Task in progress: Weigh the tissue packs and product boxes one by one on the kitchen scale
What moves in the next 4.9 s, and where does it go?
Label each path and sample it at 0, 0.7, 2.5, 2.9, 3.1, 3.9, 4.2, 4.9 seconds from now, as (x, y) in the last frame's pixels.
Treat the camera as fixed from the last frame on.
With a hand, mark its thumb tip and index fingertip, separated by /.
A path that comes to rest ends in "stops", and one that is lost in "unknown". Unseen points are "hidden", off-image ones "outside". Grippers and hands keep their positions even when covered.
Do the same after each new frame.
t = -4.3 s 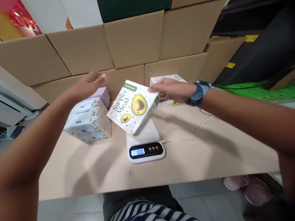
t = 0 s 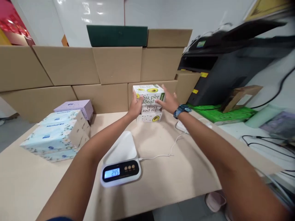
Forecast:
light blue Manhua tissue pack: (53, 137) (53, 137) (53, 137) (70, 138) (99, 132) (127, 141) stops
left hand: (140, 94)/(134, 88) (145, 115)/(136, 102) unknown
right hand: (154, 100)/(160, 87) (155, 100)/(158, 90) (131, 141)/(129, 131) (84, 148)/(83, 139) (121, 137)/(118, 133) (139, 141)/(137, 137) (147, 138)/(145, 132) (149, 137)/(142, 134)

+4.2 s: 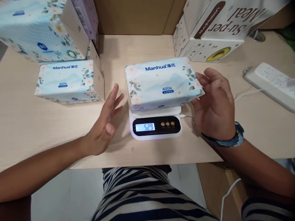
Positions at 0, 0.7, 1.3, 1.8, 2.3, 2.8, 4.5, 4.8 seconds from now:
light blue Manhua tissue pack: (163, 83) (163, 83) (163, 83) (149, 86) (214, 52) (204, 61) (220, 60) (220, 60)
light blue Manhua tissue pack: (44, 28) (44, 28) (44, 28) (44, 28) (44, 28) (44, 28) outside (155, 88)
left hand: (109, 129)/(117, 88) (113, 125)/(115, 86) (102, 110)/(106, 85) (112, 122)/(115, 88) (244, 5)/(186, 28) (72, 93)/(33, 45) unknown
right hand: (209, 83)/(198, 71) (223, 80)/(193, 74) (204, 93)/(198, 73) (230, 79)/(183, 70) (254, 42)/(255, 31) (199, 74)/(200, 60) unknown

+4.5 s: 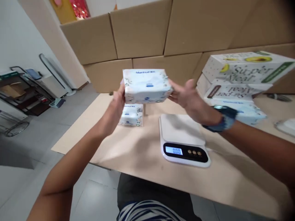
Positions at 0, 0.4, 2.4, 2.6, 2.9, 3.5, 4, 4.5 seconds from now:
light blue Manhua tissue pack: (146, 86) (184, 120) (188, 116) (188, 116) (188, 116) (188, 116) (201, 108) (248, 91)
left hand: (120, 83)/(139, 81) (166, 137)/(166, 114) (153, 128)/(156, 114) (152, 128)/(156, 114) (153, 127)/(157, 114) (150, 126)/(153, 112) (182, 150)/(182, 109) (248, 89)/(220, 83)
right hand: (186, 81)/(156, 79) (238, 125)/(205, 117) unknown

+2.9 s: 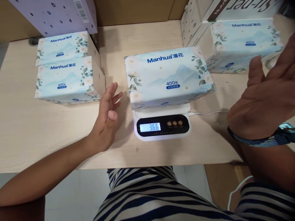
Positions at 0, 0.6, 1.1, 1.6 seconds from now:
light blue Manhua tissue pack: (168, 77) (168, 77) (206, 54) outside
left hand: (109, 114)/(114, 84) (102, 115)/(106, 81) (157, 151)/(158, 66) outside

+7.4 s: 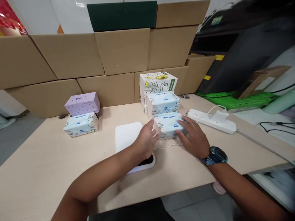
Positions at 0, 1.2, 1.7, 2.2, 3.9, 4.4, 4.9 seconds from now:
light blue Manhua tissue pack: (82, 124) (82, 128) (133, 136) (134, 131) (138, 130) (138, 130) (183, 94)
left hand: (155, 116)/(154, 117) (66, 123)/(77, 120) (115, 164)/(116, 138) (111, 160)/(115, 135) unknown
right hand: (175, 130)/(176, 121) (88, 112)/(86, 121) (156, 138)/(150, 129) (147, 149)/(150, 124) (157, 144)/(155, 125) (157, 145)/(155, 125) (212, 152)/(221, 102)

